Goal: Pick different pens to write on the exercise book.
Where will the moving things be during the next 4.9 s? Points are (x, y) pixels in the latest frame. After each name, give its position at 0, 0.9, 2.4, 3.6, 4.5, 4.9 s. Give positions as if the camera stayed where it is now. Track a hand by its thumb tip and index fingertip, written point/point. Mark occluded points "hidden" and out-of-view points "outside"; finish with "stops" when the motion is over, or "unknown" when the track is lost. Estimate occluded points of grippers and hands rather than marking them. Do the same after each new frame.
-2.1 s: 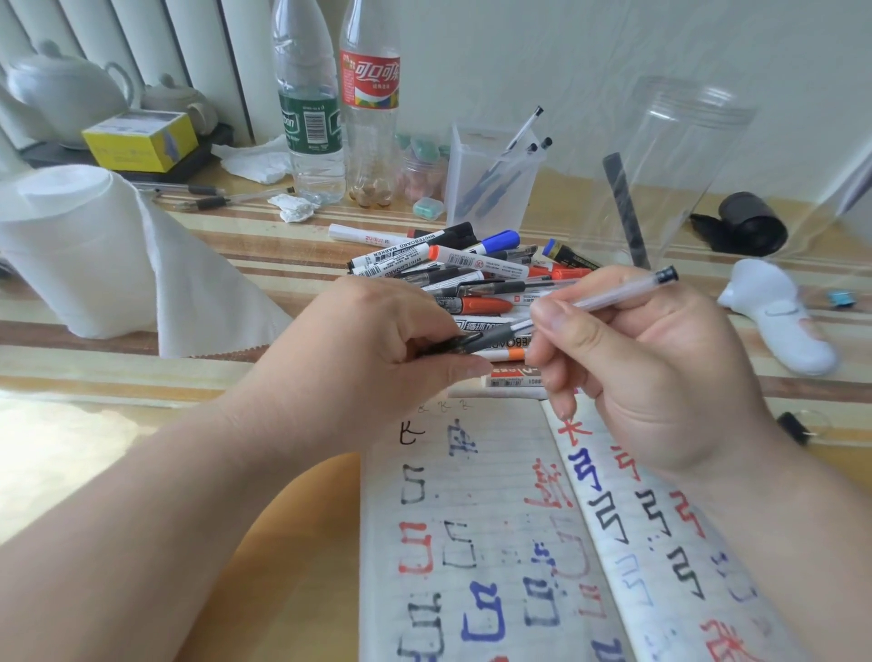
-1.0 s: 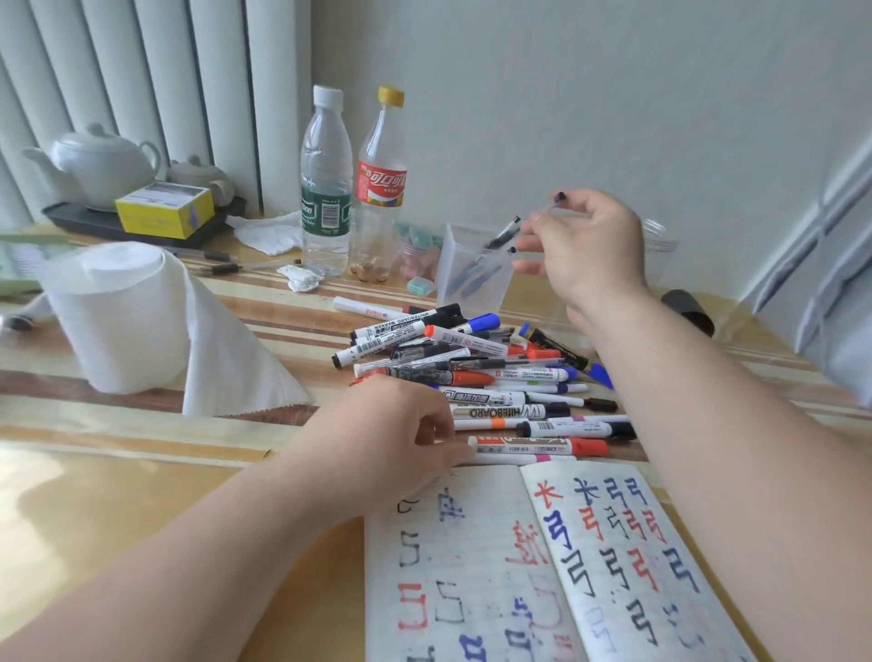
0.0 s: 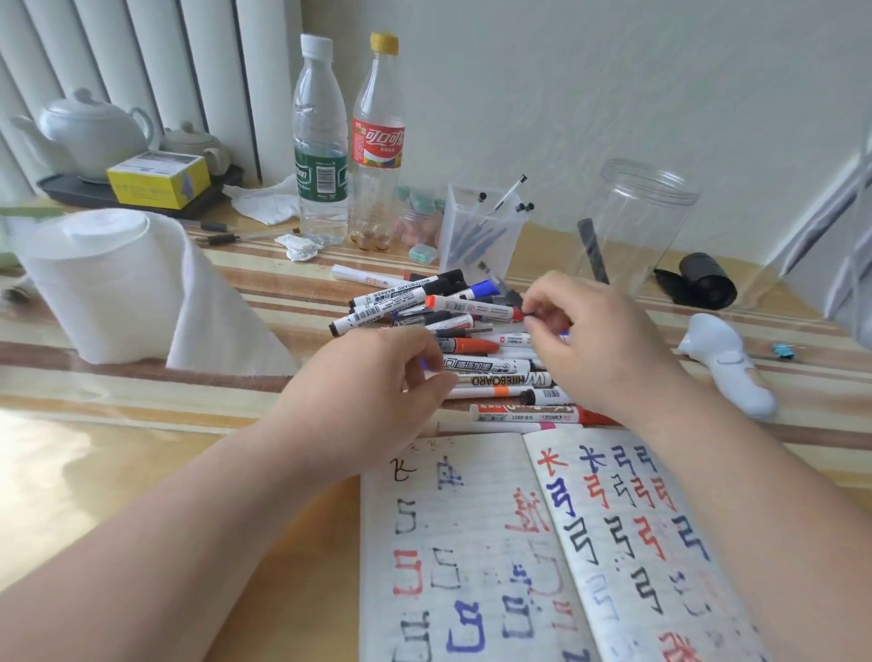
clear gel pen with black cap: hidden (547, 363) (547, 383) (543, 388) (591, 362) (569, 371)
left hand: (453, 369)/(438, 371) (465, 384)/(476, 403) (485, 318)/(488, 370) (484, 320)/(488, 374) (462, 384)/(475, 382) (485, 419)/(479, 409)
right hand: (535, 321)/(526, 322) (492, 372)/(488, 374) (494, 411)/(501, 417) (486, 408)/(497, 411) (521, 376)/(527, 385) (504, 391)/(509, 395)

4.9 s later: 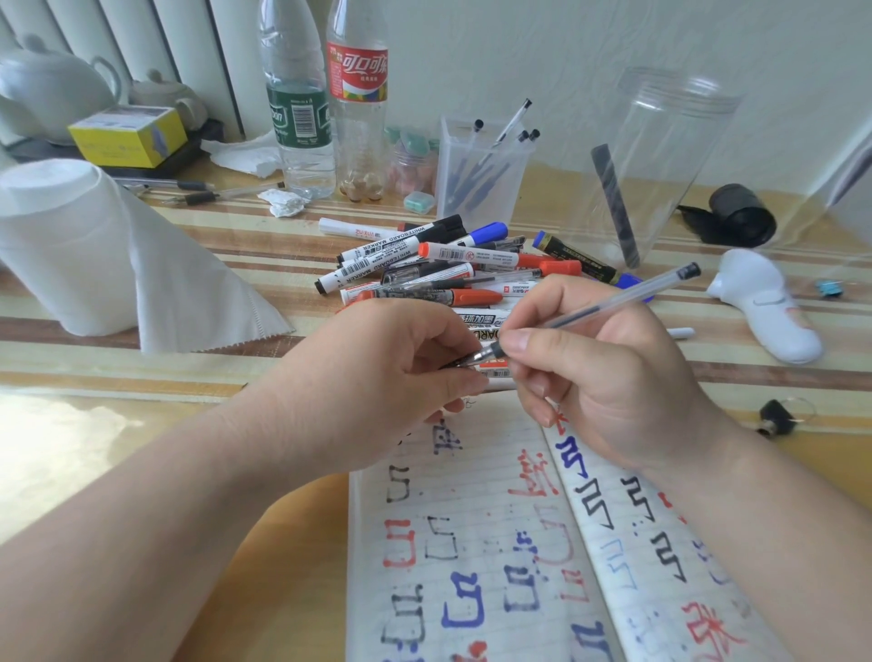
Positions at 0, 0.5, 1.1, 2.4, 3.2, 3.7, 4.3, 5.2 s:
clear gel pen with black cap: (579, 315) (587, 310) (557, 315) (538, 75) hidden hidden hidden hidden
left hand: (484, 375)/(476, 364) (488, 366)/(483, 360) (492, 373)/(484, 333) (460, 327)/(445, 349) (413, 335)/(446, 337) (420, 344)/(442, 350) (481, 325)/(432, 280) (507, 330)/(514, 363)
right hand: (503, 341)/(507, 345) (507, 339)/(514, 342) (481, 337)/(509, 379) (553, 64)/(545, 56) (537, 319)/(534, 311) (517, 289)/(496, 257) (561, 305)/(525, 275) (500, 285)/(494, 313)

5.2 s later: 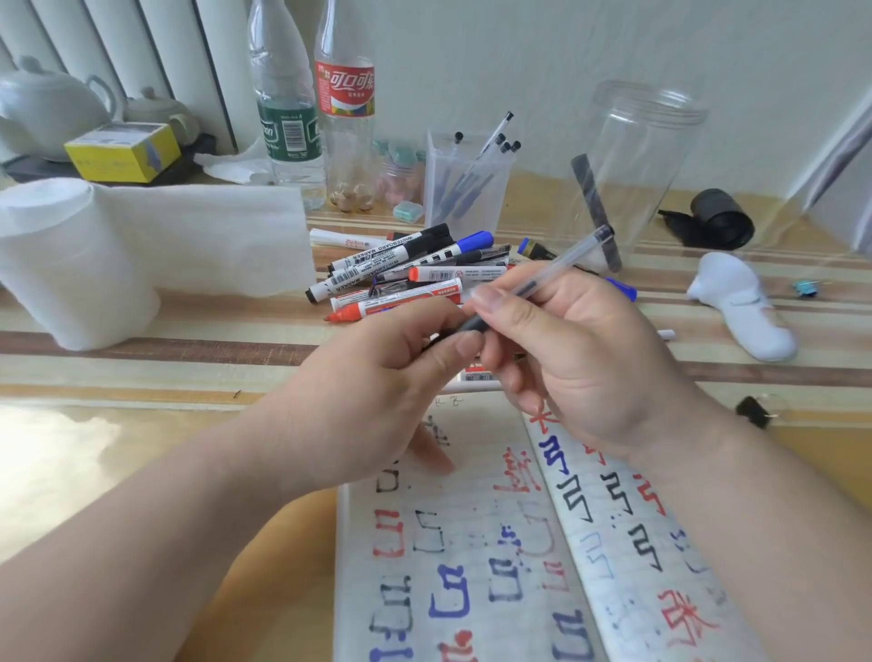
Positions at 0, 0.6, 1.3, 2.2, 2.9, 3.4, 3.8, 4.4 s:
clear gel pen with black grip: (525, 287) (547, 330) (542, 330) (543, 328) (550, 305) (540, 314) (534, 320) (501, 293)
left hand: (485, 335)/(494, 366) (503, 478)/(483, 320) (501, 445)/(487, 328) (500, 440)/(472, 316) (447, 366)/(486, 299) (462, 362)/(487, 305) (449, 374)/(478, 291) (478, 349)/(453, 323)
right hand: (478, 292)/(472, 318) (508, 367)/(500, 372) (490, 366)/(497, 367) (495, 364)/(499, 366) (492, 330)/(489, 336) (483, 345)/(483, 348) (457, 350)/(473, 356) (528, 265)/(516, 274)

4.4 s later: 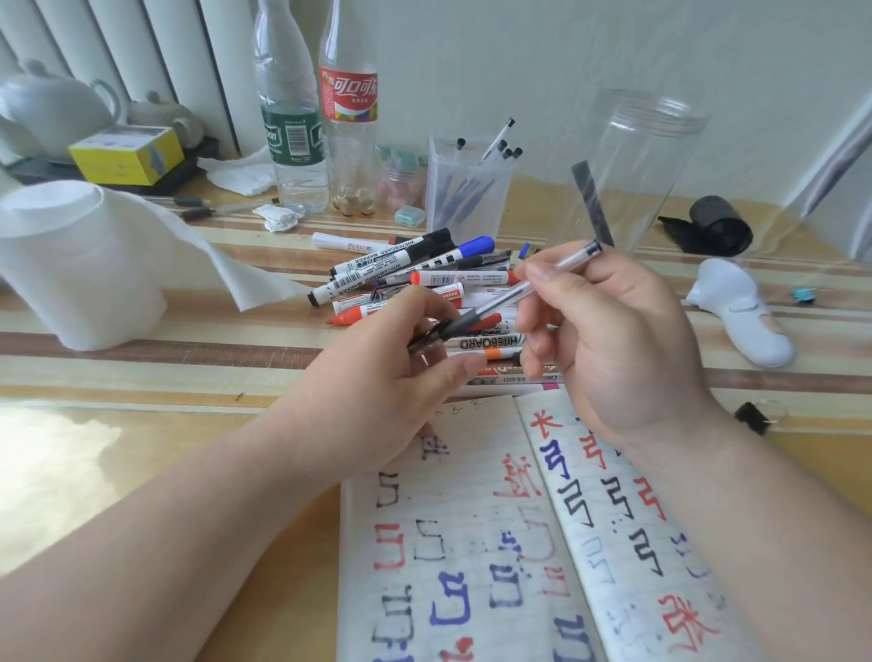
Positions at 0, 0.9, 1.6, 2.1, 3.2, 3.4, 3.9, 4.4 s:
clear gel pen with black grip: (504, 298) (467, 168) hidden hidden hidden hidden hidden hidden
slim white marker with pink band: hidden (500, 388) (500, 388) (500, 390) (518, 310) (521, 307) (573, 286) (485, 363)
left hand: (481, 353)/(456, 327) (432, 367)/(422, 348) (443, 426)/(400, 357) (437, 437)/(411, 371) (459, 351)/(457, 380) (457, 339)/(461, 373) (436, 279)/(464, 296) (402, 251)/(439, 309)
right hand: (532, 270)/(519, 279) (503, 102)/(521, 77) (560, 322)/(560, 315) (508, 383)/(465, 358) (475, 314)/(475, 331) (474, 305)/(471, 327) (541, 282)/(539, 302) (442, 401)/(445, 399)

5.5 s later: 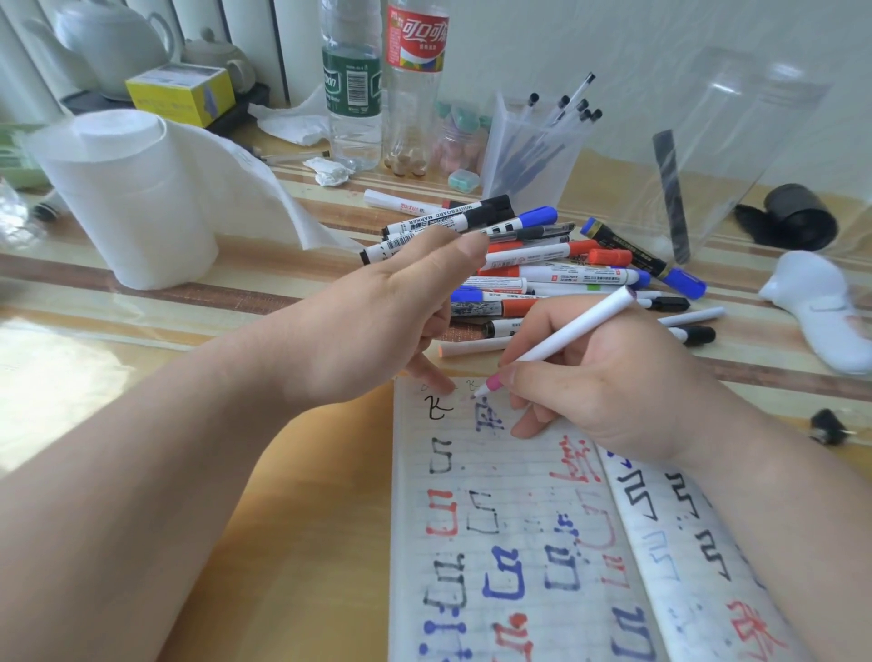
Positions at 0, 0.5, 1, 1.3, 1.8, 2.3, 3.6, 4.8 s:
slim white marker with pink band: (556, 343) (552, 348) (667, 270) (660, 275) (610, 295) (583, 273) (604, 251) (667, 195)
left hand: (487, 299)/(488, 308) (429, 306)/(468, 302) (481, 335)/(515, 279) (520, 348)/(484, 317) (543, 347)/(509, 345) (558, 360)/(520, 365) (580, 364)/(527, 358) (521, 341)/(519, 338)
right hand: (503, 372)/(509, 372) (498, 374)/(508, 377) (596, 294)/(602, 293) (586, 296)/(594, 298) (541, 313)/(541, 326) (572, 274)/(565, 290) (606, 229)/(606, 251) (654, 271)/(644, 276)

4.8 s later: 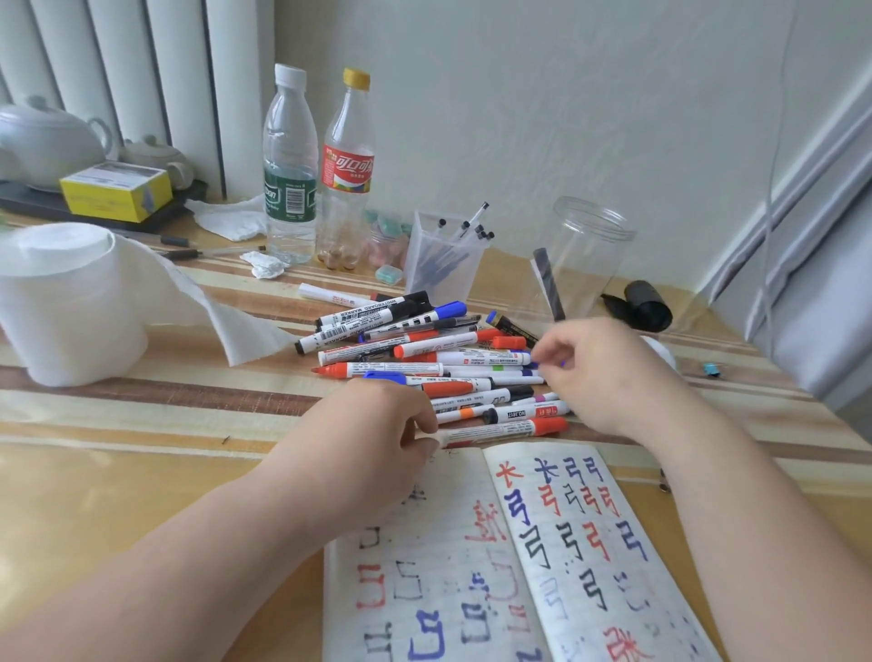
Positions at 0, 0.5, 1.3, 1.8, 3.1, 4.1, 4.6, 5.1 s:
slim white marker with purple band: (534, 401) (551, 405) (575, 395) (533, 404) (488, 421) (484, 427) (483, 425) (530, 386)
whiteboard marker with black cap: (529, 411) (535, 383) (460, 403) stops
left hand: (437, 422)/(436, 418) (409, 391)/(425, 410) (415, 396)/(429, 406) (451, 365)/(444, 399) (413, 359)/(380, 414) (428, 367)/(425, 424) (411, 379)/(386, 407) (413, 423)/(411, 415)
right hand: (539, 357)/(530, 363) (563, 415)/(552, 400) (590, 412)/(553, 345) (526, 448)/(484, 413) (454, 445)/(446, 443) (445, 454)/(452, 458) (442, 449)/(449, 458) (481, 401)/(486, 402)

